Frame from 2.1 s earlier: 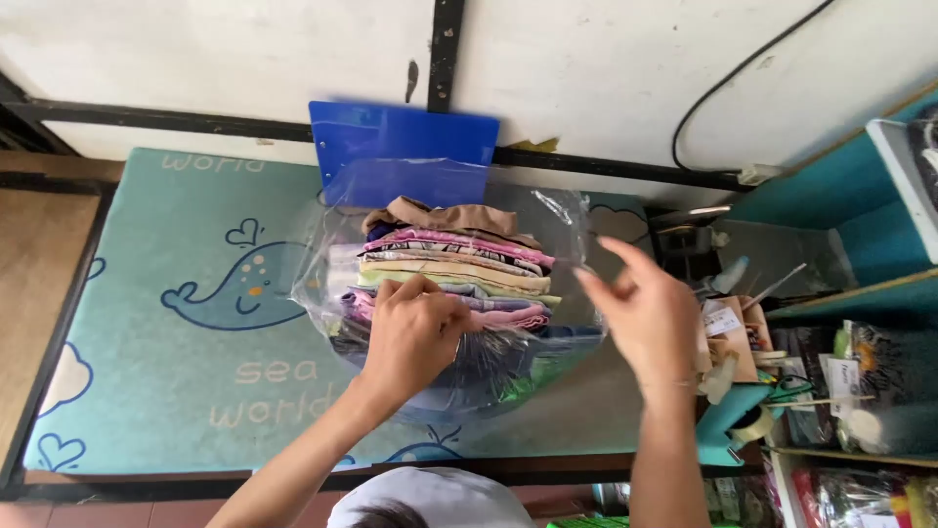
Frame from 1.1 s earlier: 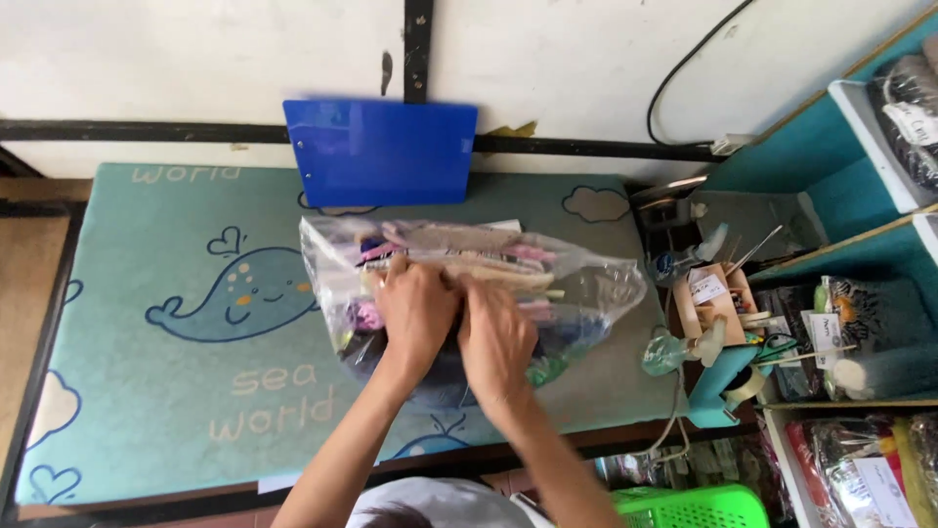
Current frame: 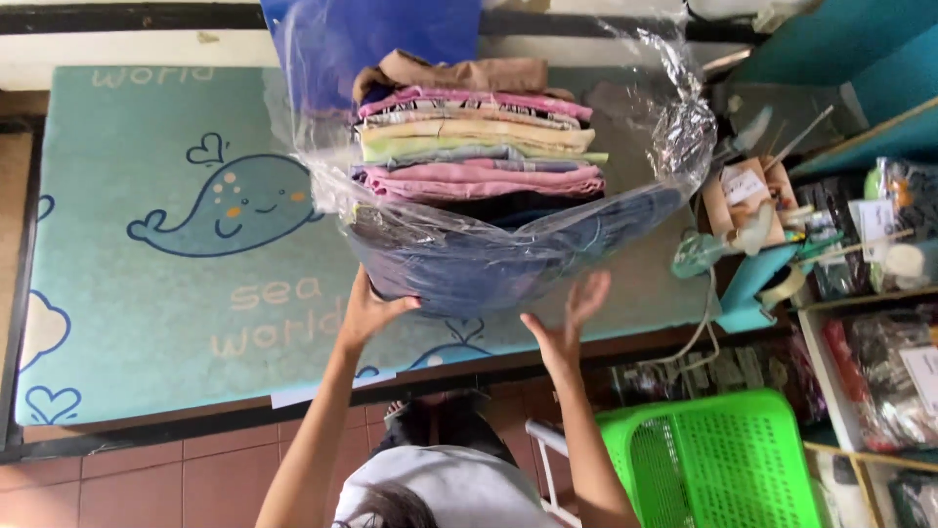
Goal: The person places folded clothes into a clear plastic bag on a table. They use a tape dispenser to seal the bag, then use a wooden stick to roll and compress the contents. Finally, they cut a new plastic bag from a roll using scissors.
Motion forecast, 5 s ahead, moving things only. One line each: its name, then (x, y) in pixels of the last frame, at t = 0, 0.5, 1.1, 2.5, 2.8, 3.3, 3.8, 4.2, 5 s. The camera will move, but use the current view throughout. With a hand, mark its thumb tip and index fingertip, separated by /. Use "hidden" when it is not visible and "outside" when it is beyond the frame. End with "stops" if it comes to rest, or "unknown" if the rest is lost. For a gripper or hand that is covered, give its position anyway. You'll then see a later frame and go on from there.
clear plastic bag of folded clothes: (476, 176) (483, 179) (484, 198) (472, 211) stops
turquoise tape dispenser: (762, 287) (762, 287) (762, 287) (769, 290) (766, 310) (658, 261) (597, 259) (597, 277) (597, 277)
clear green spray bottle with white nozzle: (715, 246) (715, 246) (715, 246) (715, 246) (701, 237) (575, 269) (563, 281) (671, 306) (707, 299)
left hand: (425, 309)/(383, 243) (439, 311)/(404, 272) (430, 324)/(367, 298) (715, 287)/(715, 283) (693, 266)/(682, 235) (586, 294)/(566, 292) (573, 315)/(547, 294) (633, 372)/(593, 329) (472, 363)/(516, 342)
right hand: (527, 308)/(608, 277) (531, 293)/(552, 267) (545, 304)/(552, 283) (732, 309)/(756, 319) (729, 340)/(756, 346) (638, 306)/(663, 302) (590, 315)/(622, 278) (626, 302)/(630, 274) (552, 229)/(538, 191)

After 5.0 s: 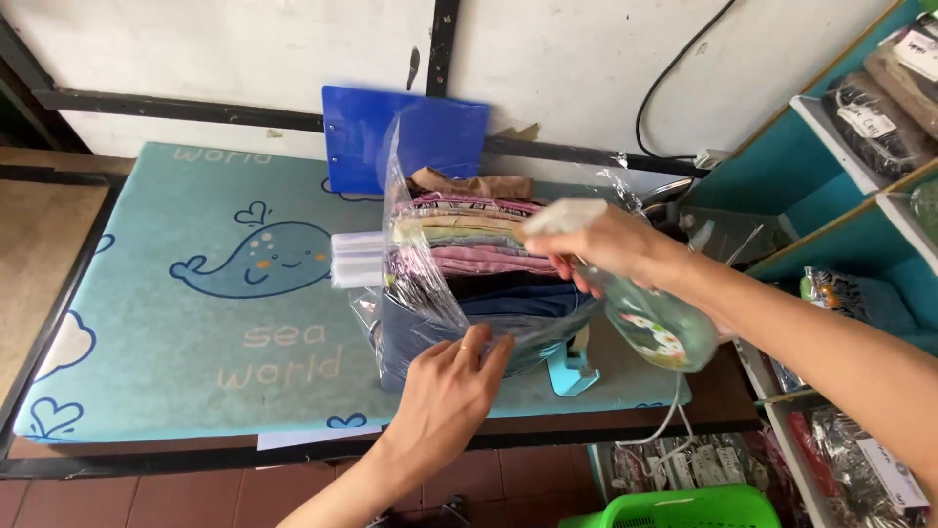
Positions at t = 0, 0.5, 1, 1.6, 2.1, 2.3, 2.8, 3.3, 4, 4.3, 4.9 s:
clear green spray bottle with white nozzle: (638, 301) (713, 316) (640, 330) (619, 332) stops
left hand: (464, 362)/(501, 341) (545, 374)/(563, 358) (572, 395)/(562, 373) (568, 384)/(562, 365) (566, 384)/(560, 368) (564, 386)/(558, 371) (560, 386)/(557, 370) (562, 385)/(557, 370) (570, 397)/(565, 375) (554, 395)/(570, 369) (524, 316)/(508, 244)
right hand: (530, 250)/(523, 233) (651, 252)/(625, 231) (626, 306)/(635, 289) (606, 364)/(623, 367) (569, 351)/(588, 360) (589, 353)/(608, 367) (578, 377)/(577, 387) (578, 380)/(576, 388) (621, 382)/(613, 369) (632, 362)/(666, 322) (485, 137)/(477, 46)

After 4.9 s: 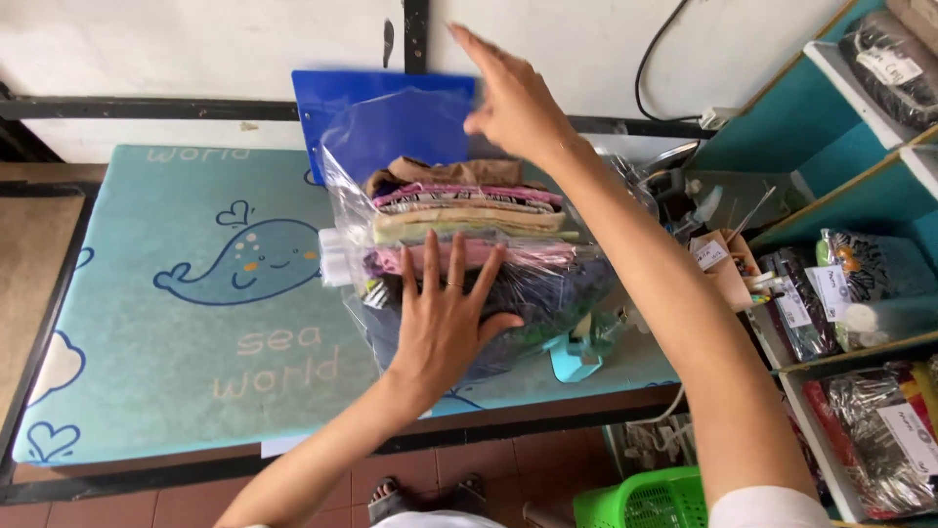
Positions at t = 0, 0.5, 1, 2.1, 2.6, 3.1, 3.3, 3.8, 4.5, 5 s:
clear plastic bag of folded clothes: (472, 261) (475, 268) (478, 272) (479, 284) (477, 287) (481, 278) stops
left hand: (525, 318)/(502, 243) (508, 313)/(457, 229) (506, 320)/(464, 236) (519, 333)/(467, 252) (516, 340)/(461, 244) (503, 362)/(464, 220) (489, 375)/(467, 220) (503, 283)/(460, 233) (535, 366)/(543, 334) (565, 419)/(574, 381)
right hand: (471, 123)/(453, 21) (479, 244)/(453, 183) (482, 255)/(484, 188) (481, 256)/(482, 253) (485, 266)/(488, 261) (488, 270)/(492, 270) (487, 307)/(495, 277) (519, 340)/(516, 324) (712, 278)/(707, 273) (584, 338)/(599, 343)

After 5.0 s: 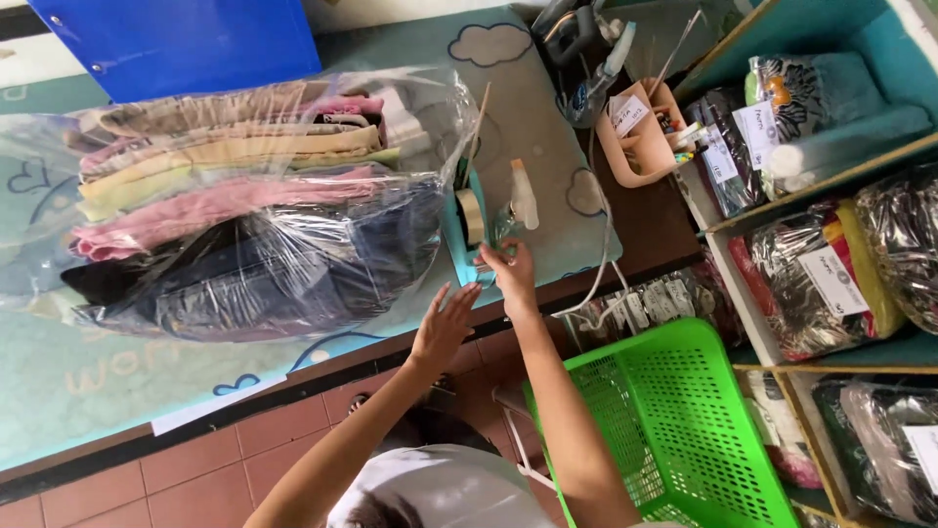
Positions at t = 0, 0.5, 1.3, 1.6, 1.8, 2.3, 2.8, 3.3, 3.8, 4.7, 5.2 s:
clear plastic bag of folded clothes: (249, 205) (249, 205) (249, 205) (249, 205) (243, 220) (210, 217) (182, 210) (177, 210) (254, 211) stops
left hand: (475, 329)/(477, 290) (484, 328)/(479, 290) (424, 374)/(400, 377) (96, 227)/outside (19, 196)/outside outside outside outside outside (483, 329)/(485, 292) (482, 330)/(484, 293)
right hand: (477, 243)/(497, 244) (475, 280)/(489, 282) (406, 354)/(393, 350) (151, 299)/(150, 229) (96, 220)/(36, 86) (36, 212)/(43, 121) (44, 204)/(81, 143) (78, 228)/(116, 153) (440, 288)/(450, 302) (486, 270)/(508, 268) (480, 276)/(490, 285)

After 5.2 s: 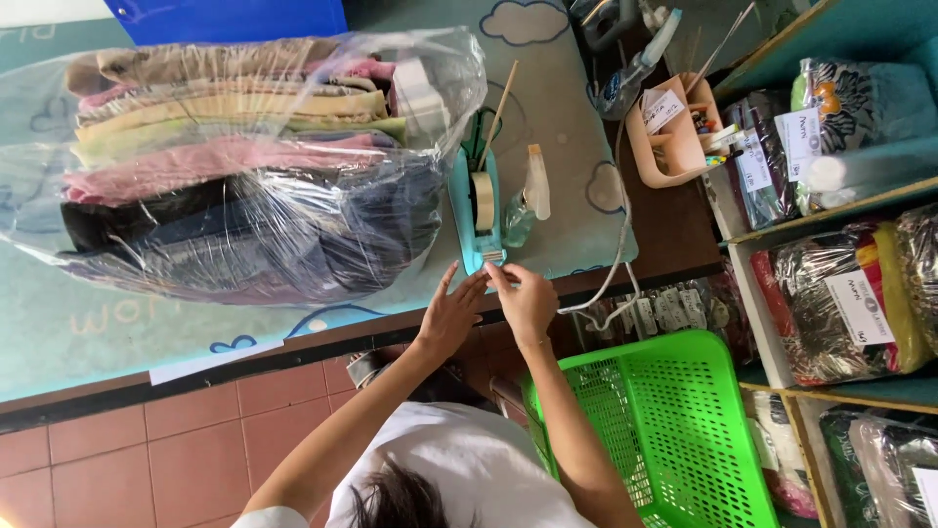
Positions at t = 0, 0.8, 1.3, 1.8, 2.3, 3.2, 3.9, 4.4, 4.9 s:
clear plastic bag of folded clothes: (249, 169) (249, 169) (261, 169) (274, 151) (309, 168) (298, 165) stops
left hand: (483, 320)/(488, 282) outside (123, 39)/(206, 31) (178, 183)/(151, 125) (277, 22)/outside outside outside outside outside
right hand: (485, 265)/(496, 274) (230, 322)/(294, 299) (252, 255)/(364, 194) (360, 111)/(437, 4) outside outside outside outside outside

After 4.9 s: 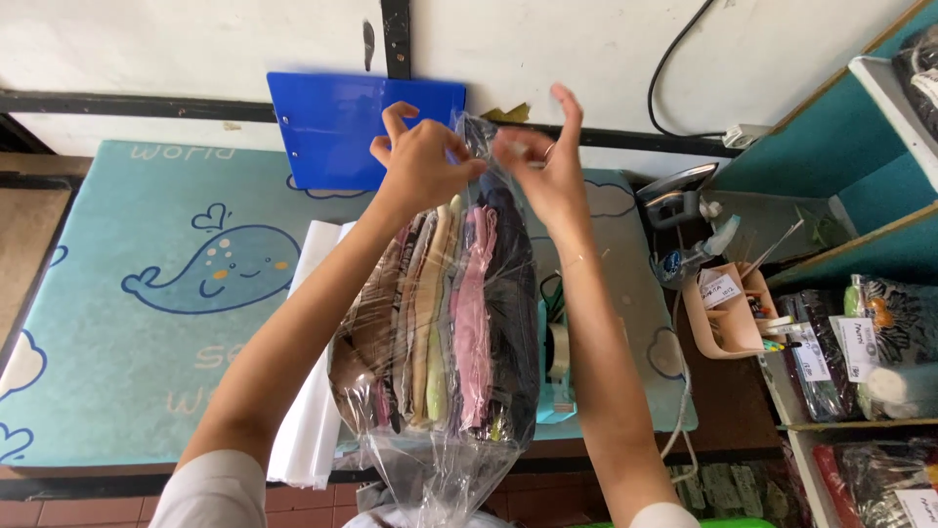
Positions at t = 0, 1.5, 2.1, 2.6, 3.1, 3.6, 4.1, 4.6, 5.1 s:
left hand: (486, 168)/(467, 181) (478, 167)/(475, 161) (473, 171)/(476, 159) (480, 174)/(473, 145) (483, 174)/(488, 137) (484, 171)/(488, 136) (485, 171)/(482, 140) (480, 173)/(474, 142) (480, 175)/(474, 141)
right hand: (493, 148)/(551, 91) (489, 176)/(479, 185) (474, 184)/(469, 190) (514, 148)/(515, 145) (510, 151)/(506, 147) (506, 145)/(504, 130) (513, 155)/(510, 136) (474, 213)/(481, 192) (471, 228)/(505, 215)

